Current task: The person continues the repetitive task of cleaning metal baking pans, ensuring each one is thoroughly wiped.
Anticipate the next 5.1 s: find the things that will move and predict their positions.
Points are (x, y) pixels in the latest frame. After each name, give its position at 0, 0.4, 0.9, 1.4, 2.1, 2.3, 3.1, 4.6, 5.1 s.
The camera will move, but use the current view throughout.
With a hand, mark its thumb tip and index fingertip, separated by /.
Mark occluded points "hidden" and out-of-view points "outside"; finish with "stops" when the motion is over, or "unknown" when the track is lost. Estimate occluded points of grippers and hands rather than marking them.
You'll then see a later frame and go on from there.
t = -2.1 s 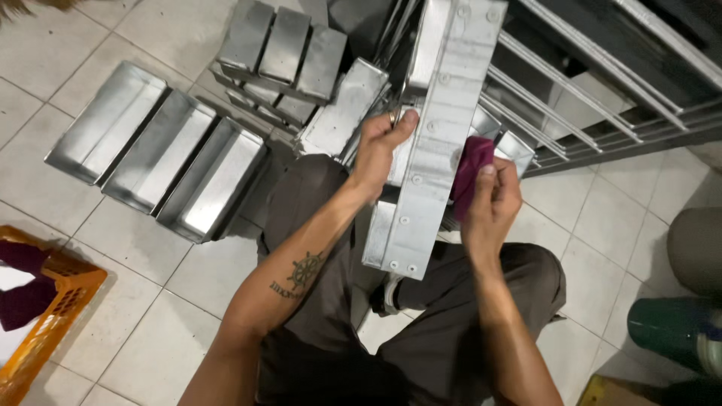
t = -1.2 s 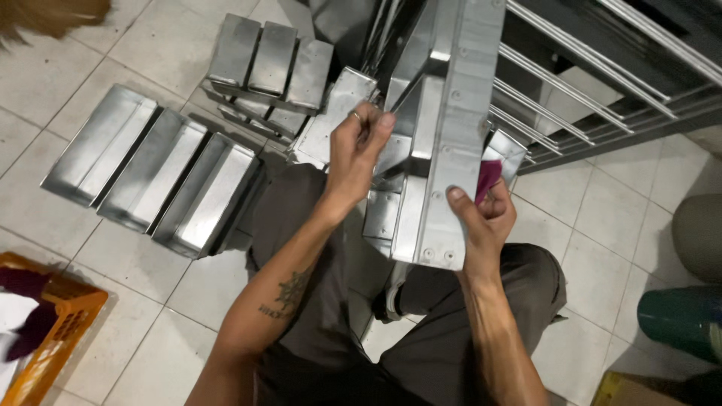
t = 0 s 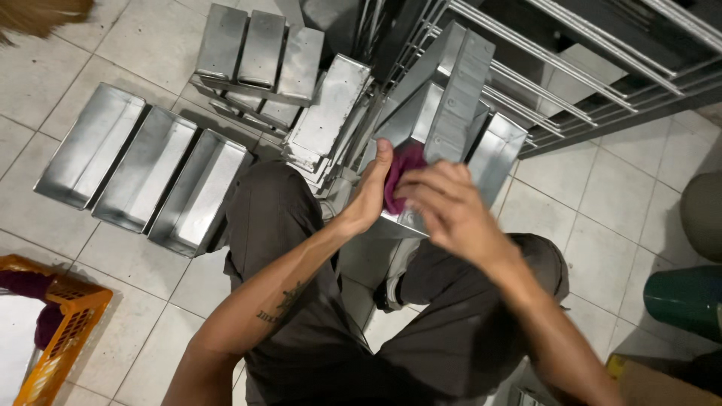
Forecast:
three-compartment metal loaf pan: (434, 124) (437, 128) (446, 141) (463, 174) (451, 156) (445, 158) (503, 181) (509, 159) (502, 158)
magenta cleaning cloth: (403, 174) (413, 146) (470, 203) (502, 217) (521, 139) (490, 230) (562, 198) (567, 76) (521, 106)
left hand: (407, 118)/(413, 147) (391, 134)/(403, 148) (453, 185)/(460, 160) (456, 119)/(481, 128) (447, 142)/(460, 132) (435, 115)/(435, 101) (550, 77)/(554, 103) (505, 138)/(515, 117) (487, 136)/(497, 121)
right hand: (409, 209)/(401, 203) (424, 173)/(414, 166) (476, 207)/(475, 193) (485, 235)/(488, 238) (501, 171)/(495, 170) (473, 252)/(478, 248) (560, 219)/(553, 208) (575, 119)/(567, 74) (550, 150)/(522, 135)

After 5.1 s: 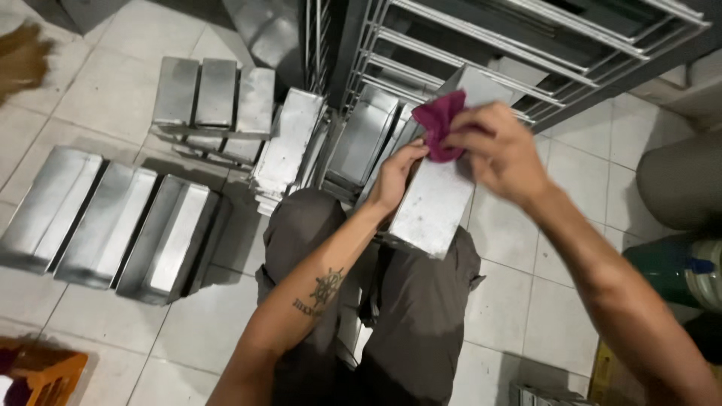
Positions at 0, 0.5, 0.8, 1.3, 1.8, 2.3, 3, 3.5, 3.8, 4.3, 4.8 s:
three-compartment metal loaf pan: (442, 169) (437, 174) (441, 154) (450, 158) (445, 156) (438, 158) (446, 167) (416, 206) (380, 192) (302, 134) (303, 139)
magenta cleaning cloth: (440, 124) (450, 117) (422, 190) (426, 191) (442, 162) (430, 158) (449, 137) (461, 190) (412, 250) (338, 278) (352, 209)
left hand: (424, 152)/(433, 137) (424, 144)/(442, 134) (411, 134)/(438, 126) (399, 124)/(435, 126) (437, 210)/(438, 147) (431, 219)/(435, 186) (428, 206)/(416, 225) (293, 166)/(300, 151) (240, 191)/(243, 160) (221, 191)/(219, 173) (218, 204)/(166, 154)
right hand: (470, 160)/(448, 148) (453, 153)/(457, 144) (423, 233)/(406, 212) (450, 200)/(434, 174) (448, 197)/(438, 179) (435, 191)/(429, 183) (463, 134)/(460, 136) (447, 231)/(458, 212) (395, 272)/(403, 262) (354, 293)/(361, 280) (370, 226)/(356, 194)

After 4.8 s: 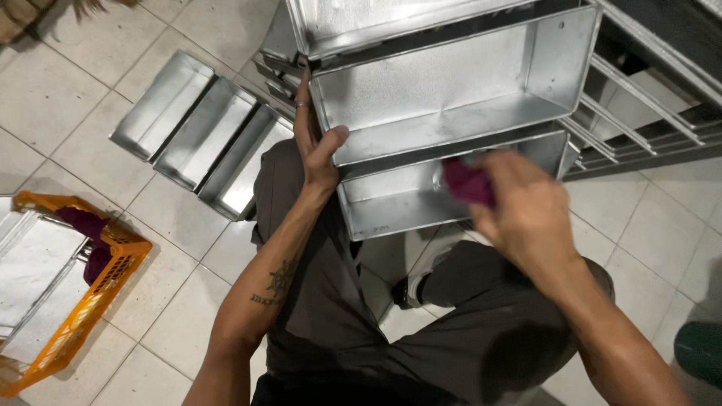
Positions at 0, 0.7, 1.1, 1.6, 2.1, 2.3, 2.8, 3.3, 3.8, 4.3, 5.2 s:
three-compartment metal loaf pan: (446, 96) (449, 114) (456, 121) (456, 106) (455, 93) (453, 89) (464, 95) (460, 94) (459, 92) (461, 88) (452, 97)
magenta cleaning cloth: (468, 182) (400, 201) (389, 203) (382, 203) (396, 190) (480, 197) (378, 204) (386, 220) (382, 207) (427, 202) (508, 186)
left hand: (343, 138)/(308, 76) (351, 142)/(311, 75) (362, 143)/(323, 75) (363, 143)/(322, 73) (362, 141)/(320, 74) (360, 136)/(318, 72) (366, 135)/(327, 71) (366, 133)/(324, 71) (365, 131)/(323, 67) (367, 135)/(325, 69) (363, 129)/(326, 67)
right hand: (480, 205)/(479, 168) (425, 210)/(414, 203) (418, 206)/(409, 203) (394, 202)/(393, 194) (400, 192)/(402, 193) (504, 167)/(496, 164) (397, 205)/(391, 215) (388, 217)/(380, 214) (391, 223)/(399, 238) (423, 238)/(429, 235) (528, 221)/(504, 193)

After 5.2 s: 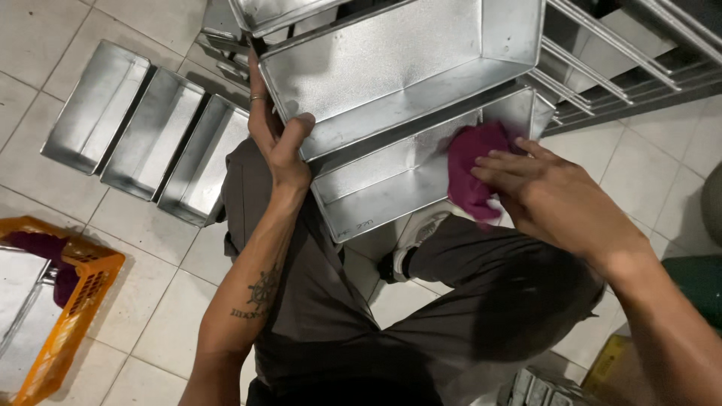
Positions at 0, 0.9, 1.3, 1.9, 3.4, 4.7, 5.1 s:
three-compartment metal loaf pan: (404, 77) (412, 82) (417, 84) (419, 90) (451, 108) (443, 102) (444, 113)
magenta cleaning cloth: (476, 169) (426, 172) (443, 168) (464, 149) (393, 130) (337, 167) (446, 144)
left hand: (309, 125)/(254, 57) (319, 126)/(270, 57) (325, 128)/(273, 55) (335, 126)/(286, 51) (353, 149)/(289, 53) (343, 145)/(274, 49) (347, 149)/(283, 57)
right hand: (500, 205)/(472, 177) (441, 218)/(428, 198) (457, 187)/(464, 189) (517, 179)/(502, 180) (404, 156)/(400, 157) (361, 185)/(340, 186) (453, 168)/(447, 157)

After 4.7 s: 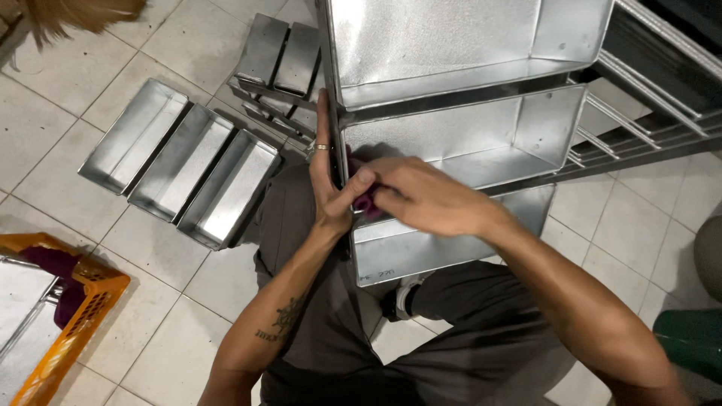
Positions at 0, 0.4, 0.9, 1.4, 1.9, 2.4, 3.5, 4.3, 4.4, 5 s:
three-compartment metal loaf pan: (460, 144) (461, 153) (465, 156) (474, 157) (456, 151) (464, 158) (474, 174) (495, 181) stops
magenta cleaning cloth: (364, 194) (459, 180) (462, 177) (393, 158) (485, 141) (493, 150) (410, 113) (465, 56) (436, 78) (406, 84)
left hand: (375, 175)/(322, 95) (380, 178)/(330, 102) (392, 181)/(339, 98) (399, 178)/(352, 97) (386, 169)/(338, 93) (392, 176)/(348, 94) (394, 191)/(356, 111) (402, 201)/(367, 111) (399, 201)/(365, 111) (398, 198)/(367, 118)
right hand: (386, 210)/(365, 211) (466, 200)/(459, 193) (481, 210)/(474, 202) (407, 186)/(385, 170) (514, 160)/(511, 158) (515, 167)/(512, 167) (435, 124)/(412, 120) (480, 70)/(483, 39) (453, 99)/(447, 69) (420, 95)/(415, 82)

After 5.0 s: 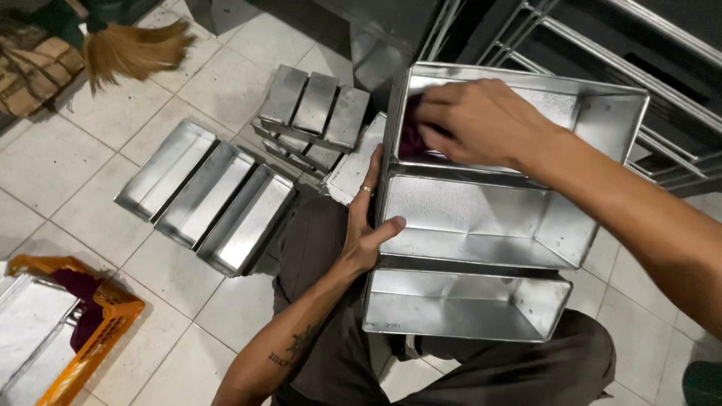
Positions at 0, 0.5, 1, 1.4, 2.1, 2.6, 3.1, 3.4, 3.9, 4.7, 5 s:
three-compartment metal loaf pan: (491, 212) (493, 210) (497, 220) (479, 209) (488, 215) (478, 211) (481, 218) (492, 226) (493, 222) (454, 239) (446, 261)
magenta cleaning cloth: (413, 126) (419, 96) (434, 98) (583, 89) (495, 84) (546, 97) (506, 92) (561, 110) (517, 171) (488, 255) (559, 277)
left hand: (405, 224)/(378, 154) (402, 224)/(378, 149) (405, 227)/(386, 153) (393, 221)/(372, 154) (404, 225)/(384, 153) (394, 225)/(375, 151) (399, 235)/(378, 154) (409, 248)/(390, 161) (392, 281)/(396, 269) (451, 236)/(472, 235) (439, 238)/(442, 251)
right hand: (425, 135)/(420, 124) (430, 118)/(427, 118) (446, 117)/(439, 114) (568, 132)/(573, 150) (497, 91)/(501, 93) (568, 114)/(559, 96) (522, 107)/(520, 88) (550, 115)/(578, 111) (556, 193)/(536, 213) (499, 271)/(497, 283) (566, 292)/(603, 309)

